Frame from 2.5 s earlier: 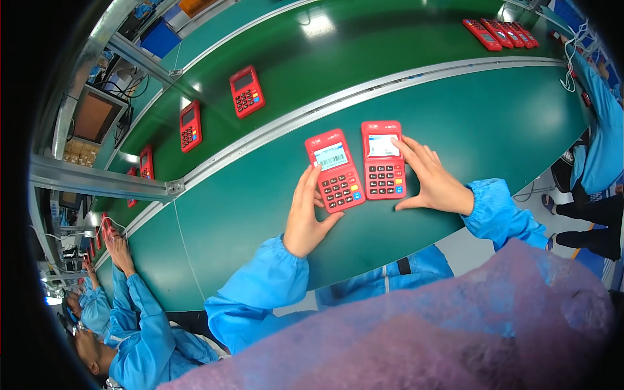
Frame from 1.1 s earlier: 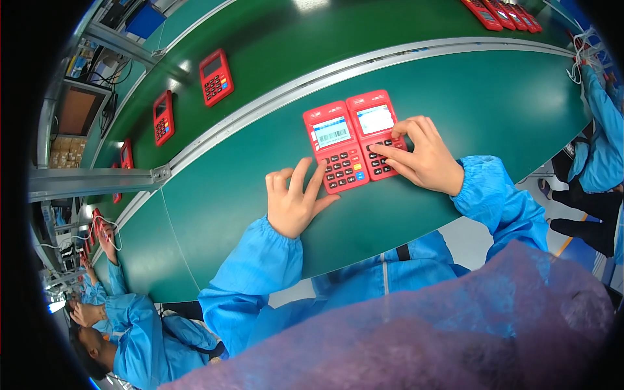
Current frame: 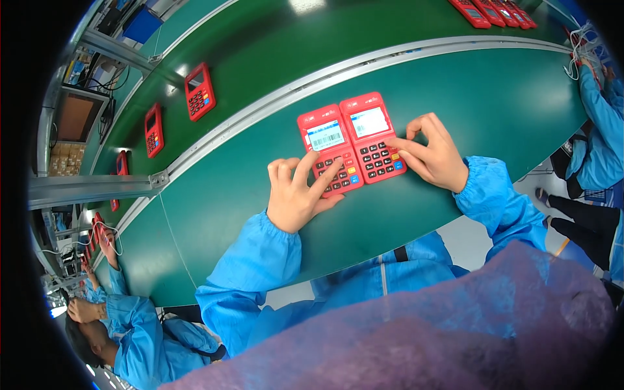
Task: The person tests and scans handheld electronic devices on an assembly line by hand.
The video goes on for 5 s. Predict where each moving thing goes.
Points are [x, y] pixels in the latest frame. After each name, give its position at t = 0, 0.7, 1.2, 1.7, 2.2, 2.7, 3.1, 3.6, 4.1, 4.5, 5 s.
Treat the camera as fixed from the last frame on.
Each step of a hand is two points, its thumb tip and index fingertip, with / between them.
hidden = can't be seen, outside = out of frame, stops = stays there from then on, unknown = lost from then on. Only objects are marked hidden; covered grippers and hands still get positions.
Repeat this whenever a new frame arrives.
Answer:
red payment terminal: [330, 151] [330, 151] [330, 151] [330, 151] [290, 94] [230, 62] stops
red payment terminal: [372, 137] [372, 137] [372, 137] [372, 137] [342, 73] [312, 26] stops
red payment terminal: [470, 12] [470, 12] [470, 12] [470, 12] [470, 12] [470, 12] [470, 12] [448, 13] [451, 51] [391, 101] [366, 137]
red payment terminal: [489, 12] [489, 12] [489, 12] [489, 12] [489, 12] [489, 12] [486, 7] [472, 5] [461, 1] [450, 61] [426, 109]
left hand: [335, 195]/[340, 161] [325, 202]/[325, 182] [340, 201]/[349, 183] [338, 192]/[327, 148] [294, 112]/[261, 80] [237, 74]/[219, 56] [382, 42]/[405, 35] [432, 12]/[449, 12] [442, 80]/[458, 29] [397, 128]/[387, 69] [375, 184]/[340, 118]
right hand: [401, 154]/[393, 141] [395, 176]/[376, 166] [421, 177]/[405, 166] [409, 162]/[400, 126] [339, 92]/[336, 46] [352, 25]/[361, 1] [475, 20]/[484, 10] [476, 9]/[477, 8] [449, 6]/outside [466, 88]/[454, 35] [470, 128]/[467, 81]

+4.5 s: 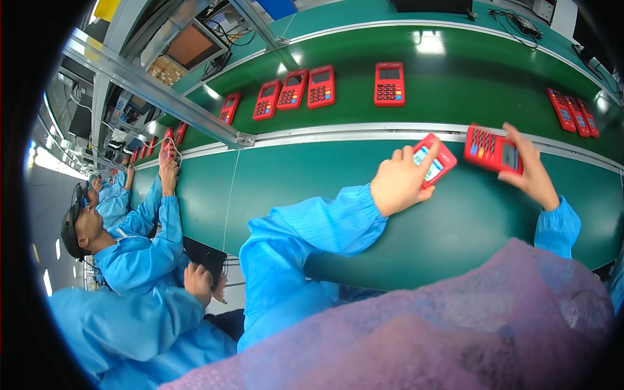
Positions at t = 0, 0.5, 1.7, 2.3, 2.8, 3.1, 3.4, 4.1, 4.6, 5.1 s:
red payment terminal: [425, 165] [390, 184] [422, 183] stops
red payment terminal: [495, 151] [460, 187] stops
left hand: [426, 189]/[435, 139] [387, 223]/[384, 161] [406, 223]/[423, 214] [412, 219]/[419, 186] [422, 219]/[437, 199] [425, 214]/[437, 198] [426, 212]/[438, 183] [422, 209]/[432, 191] [435, 212]/[449, 197] [441, 209]/[455, 179]
right hand: [500, 179]/[506, 128] [486, 215]/[497, 172] [470, 234]/[468, 218] [461, 212]/[460, 193] [482, 218]/[478, 202] [478, 218]/[475, 204] [482, 203]/[480, 189] [473, 210]/[471, 195] [489, 216]/[487, 202] [500, 205]/[497, 185]

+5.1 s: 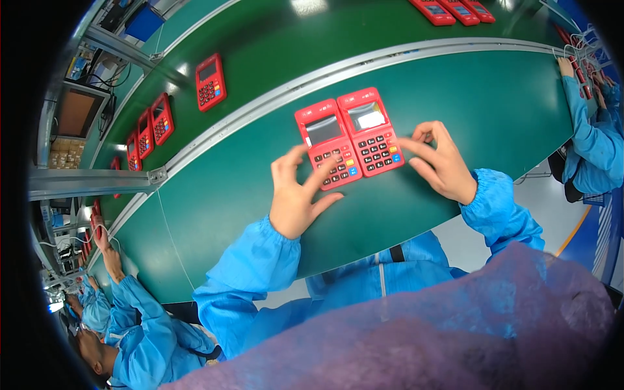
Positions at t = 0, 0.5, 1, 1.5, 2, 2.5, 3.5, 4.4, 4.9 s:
red payment terminal: [329, 144] [317, 115] [263, 57] [251, 60] stops
red payment terminal: [371, 132] [362, 106] [320, 29] stops
red payment terminal: [432, 11] [432, 11] [432, 11] [427, 13] [396, 4] [340, 161] [371, 140] stops
red payment terminal: [458, 11] [458, 11] [458, 11] [448, 10] [457, 7] [422, 142] [415, 129] stops
left hand: [334, 194]/[333, 157] [321, 124]/[301, 91] [263, 61]/[247, 43] [408, 17]/[428, 15] [386, 29]/outside [353, 178]/[310, 122] [371, 201]/[384, 185] [368, 194]/[361, 158] [379, 191]/[381, 166]
right hand: [410, 164]/[397, 141] [365, 115]/[360, 80] [357, 32]/[360, 5] [436, 17]/[447, 1] [442, 19]/outside [433, 152]/[405, 149] [446, 178]/[439, 165] [423, 159]/[410, 145] [441, 163]/[433, 152]

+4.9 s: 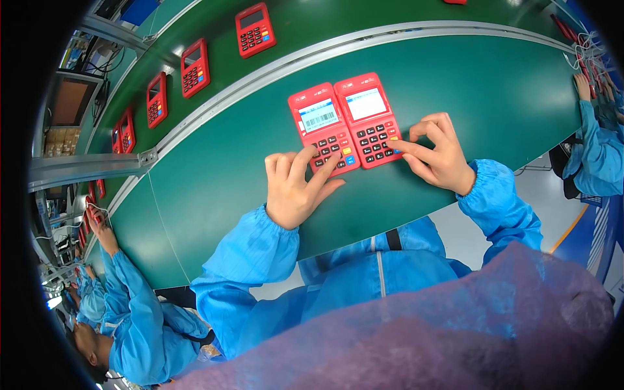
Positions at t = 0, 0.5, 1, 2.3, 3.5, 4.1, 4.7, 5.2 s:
red payment terminal: [455, 1] [455, 1] hidden hidden outside [356, 112] [334, 76] [340, 89]
left hand: [335, 182]/[335, 157] [335, 179]/[334, 142] [331, 178]/[329, 141] [328, 172]/[335, 149] [283, 59]/[282, 49] [315, 73]/[368, 108] [301, 85]/[333, 77] [343, 148]/[322, 83]
right hand: [406, 156]/[395, 144] [409, 139]/[398, 125] [397, 146]/[380, 131] [406, 155]/[393, 140] outside [412, 117]/[346, 77] [350, 72]/[332, 45] [346, 68]/[318, 51]

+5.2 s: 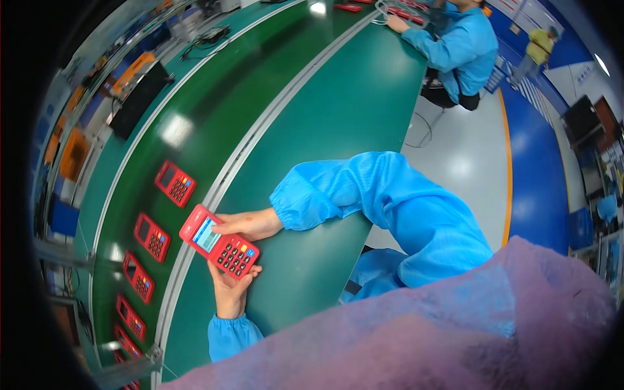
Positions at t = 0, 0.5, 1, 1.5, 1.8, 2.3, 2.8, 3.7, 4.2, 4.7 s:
red payment terminal: [219, 243] [220, 228] [226, 222] [213, 246] [217, 243] [222, 229] [223, 223] [225, 225] [226, 221] [221, 218]
left hand: [252, 273]/[216, 243] [254, 255]/[214, 228] [264, 248]/[223, 222] [246, 270]/[207, 247] [252, 266]/[210, 244] [260, 254]/[218, 229] [261, 249]/[215, 225] [261, 251]/[217, 227] [262, 248]/[220, 223] [263, 247]/[216, 222]
right hand: [211, 230]/[197, 227] [229, 223]/[212, 210] [231, 214]/[218, 206] [243, 261]/[207, 229] [248, 258]/[211, 225] [242, 237]/[216, 213] [230, 203]/[222, 209] [230, 204]/[223, 214] [233, 200]/[223, 208] [232, 200]/[225, 214]

